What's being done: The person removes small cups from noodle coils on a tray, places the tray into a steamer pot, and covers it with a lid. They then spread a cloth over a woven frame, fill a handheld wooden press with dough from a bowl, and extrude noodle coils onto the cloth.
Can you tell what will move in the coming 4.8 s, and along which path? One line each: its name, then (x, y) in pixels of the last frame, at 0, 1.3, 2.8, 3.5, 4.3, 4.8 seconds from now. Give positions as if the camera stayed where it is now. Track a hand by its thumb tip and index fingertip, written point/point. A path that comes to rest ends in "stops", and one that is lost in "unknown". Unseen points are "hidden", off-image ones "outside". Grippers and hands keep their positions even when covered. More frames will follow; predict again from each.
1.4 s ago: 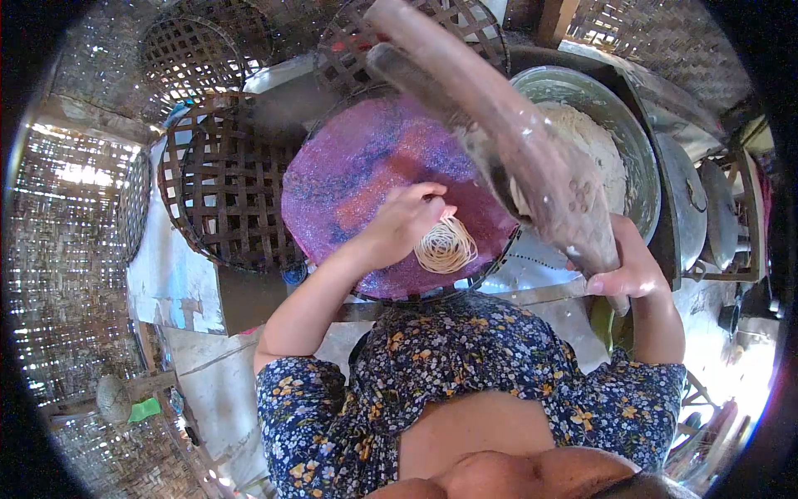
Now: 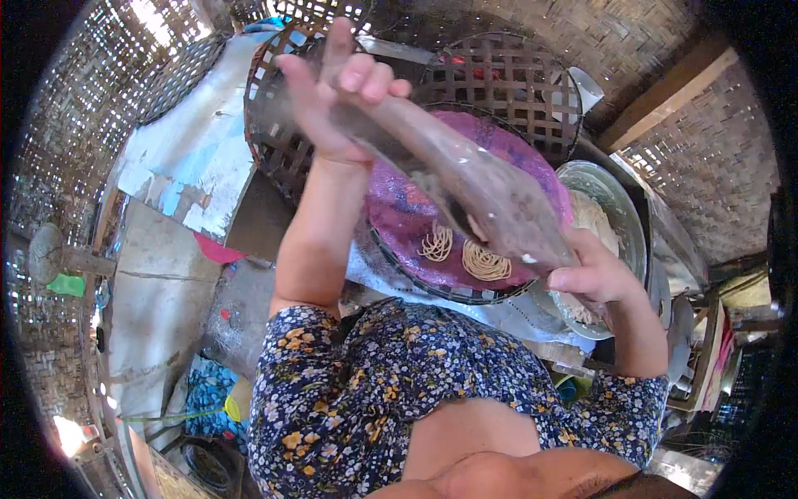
wooden press handle with white plunger: (474, 181) (499, 227) (517, 178) (532, 147) (535, 199) (562, 173)
wooden press handle with metal cylinder: (443, 200) (469, 232) (493, 195) (499, 151) (500, 183) (537, 164)
left hand: (275, 67)/(348, 21) (479, 203)/(484, 203) (376, 48)/(433, 40) outside (520, 148)/(523, 179) (495, 175)/(492, 181)
right hand: (554, 286)/(525, 252) (565, 323)/(552, 275) (568, 219)/(556, 249) (583, 225)/(572, 210) (581, 281)/(576, 262) (590, 257)/(583, 244)

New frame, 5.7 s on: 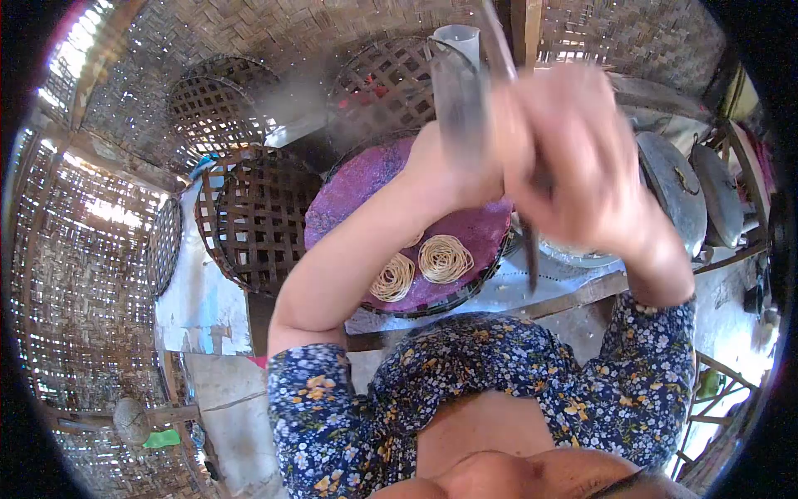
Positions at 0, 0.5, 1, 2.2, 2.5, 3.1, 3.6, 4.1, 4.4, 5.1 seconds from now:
wooden press handle with white plunger: (514, 112) (670, 235) (605, 211) (307, 231) (302, 239) (306, 237) (306, 236) (302, 251) (293, 254) (280, 258)
wooden press handle with metal cylinder: (461, 119) (464, 186) (369, 202) (234, 323) (231, 331) (227, 324) (225, 321) (226, 327) (221, 317) (201, 316)
wooden spatula: (566, 203) (566, 203) (566, 203) (566, 203) (566, 203) (566, 203) (566, 203) (566, 203) (584, 215) (584, 221)
left hand: (496, 171)/(491, 160) (453, 212)/(445, 194) (430, 231)/(431, 189) (230, 317)/(218, 298) (223, 323)/(212, 304) (220, 316)/(212, 296) (221, 313)/(212, 293) (212, 324)/(208, 296) (202, 323)/(202, 291) (183, 327)/(184, 290)
right hand: (515, 139)/(519, 88) (702, 178)/(712, 125) (652, 181)/(650, 189) (464, 228)/(452, 225) (453, 234)/(446, 233) (443, 240)/(440, 239) (443, 247)/(440, 244) (526, 180)/(520, 172) (592, 219)/(591, 210) (569, 221)/(572, 221)

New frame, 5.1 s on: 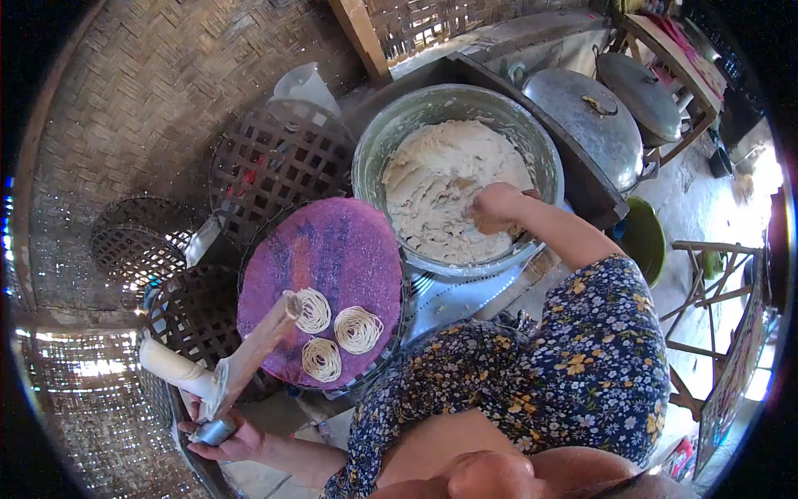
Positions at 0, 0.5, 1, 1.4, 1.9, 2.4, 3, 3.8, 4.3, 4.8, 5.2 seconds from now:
wooden press handle with white plunger: (234, 371) (234, 376) (249, 372) (327, 328) (417, 281) (391, 269) (404, 264) (400, 285) (392, 288) (398, 287) (408, 263)
wooden press handle with metal cylinder: (199, 437) (192, 432) (184, 427) (208, 384) (372, 244) (356, 208) (345, 209) (328, 210) (378, 215) (369, 214) (348, 198)
wooden spatula: (499, 210) (518, 194) (501, 223) (533, 209) (480, 156) (449, 157) (441, 142) (446, 147) (473, 144) (469, 128) (414, 125)
left hand: (192, 449)/(179, 423) (184, 446)/(171, 419) (179, 445)/(168, 410) (208, 383)/(199, 338) (391, 259)/(366, 207) (373, 217)/(355, 185) (355, 203)/(353, 178) (345, 208)/(340, 175) (384, 215)/(365, 187) (384, 217)/(365, 194) (357, 205)/(347, 182)
right hand: (484, 216)/(488, 213) (505, 212)/(506, 206) (489, 234)/(499, 228) (545, 213)/(544, 211) (522, 174)/(487, 150) (488, 172)/(471, 143) (485, 158)/(481, 128) (469, 168)/(468, 135) (516, 154)/(516, 130) (408, 231)/(391, 221) (455, 174)/(456, 153)

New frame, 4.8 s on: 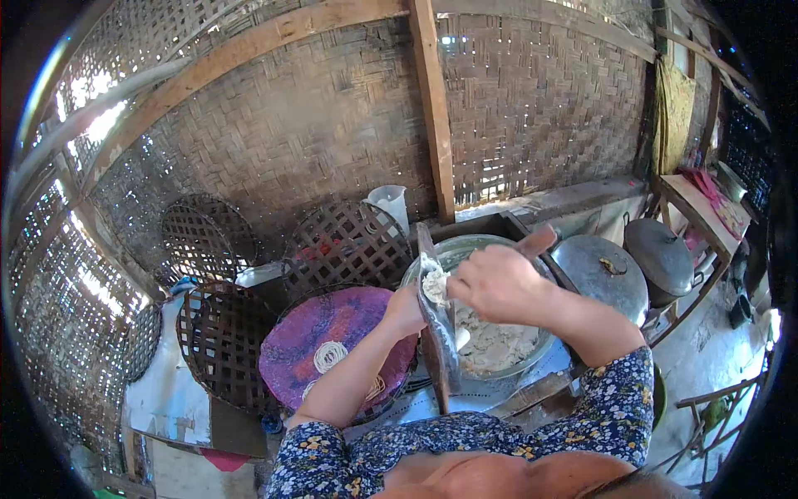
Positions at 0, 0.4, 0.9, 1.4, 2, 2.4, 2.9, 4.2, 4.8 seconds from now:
wooden press handle with white plunger: (436, 356) (452, 337) (452, 343) (444, 347) (407, 348) (408, 299) (339, 298) (356, 314) (346, 305)
wooden press handle with metal cylinder: (435, 299) (428, 282) (422, 285) (414, 288) (308, 276) (328, 333) (353, 324) (347, 334) (333, 323)
wooden spatula: (514, 256) (483, 250) (480, 285) (473, 304) (496, 344) stops
left hand: (446, 302)/(436, 287) (434, 288)/(430, 273) (429, 282)/(431, 273) (420, 282)/(420, 275) (327, 302)/(329, 263) (357, 367)/(360, 320) (376, 355)/(366, 308) (266, 288)/(291, 284) (239, 281)/(262, 286)
right hand: (473, 296)/(467, 287) (501, 278)/(504, 268) (483, 300)/(492, 289) (479, 316)/(485, 307) (468, 318)/(392, 351) (406, 342)/(412, 252) (369, 374)/(345, 316) (417, 334)/(422, 339) (433, 341)/(432, 319)

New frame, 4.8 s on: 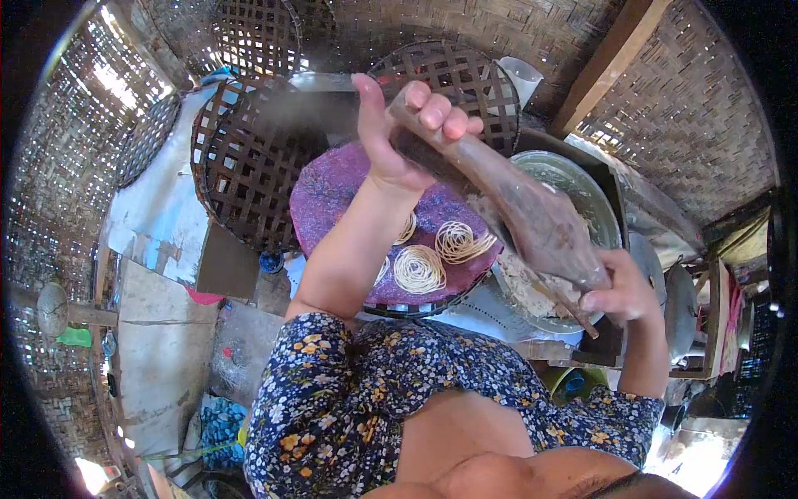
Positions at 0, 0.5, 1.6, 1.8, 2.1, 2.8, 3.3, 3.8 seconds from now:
wooden press handle with white plunger: (524, 206) (516, 230) (558, 189) (528, 167) (472, 152) (463, 153) (462, 152) (486, 175)
wooden press handle with metal cylinder: (489, 218) (479, 231) (527, 179) (499, 186) (450, 177) (433, 168) (428, 163) (453, 175)
left hand: (349, 80)/(405, 106) (354, 88)/(412, 123) (466, 216)/(466, 181) (379, 51)/(451, 53) (336, 62)/(389, 42) (296, 61)/(354, 32) (273, 56)/(340, 21) (466, 136)/(480, 151)
right hand: (583, 308)/(567, 262) (568, 323)/(555, 271) (583, 272)/(571, 262) (580, 247)/(545, 253) (522, 192)/(511, 227) (529, 210)/(526, 222) (524, 217)/(521, 202) (541, 237)/(545, 238)

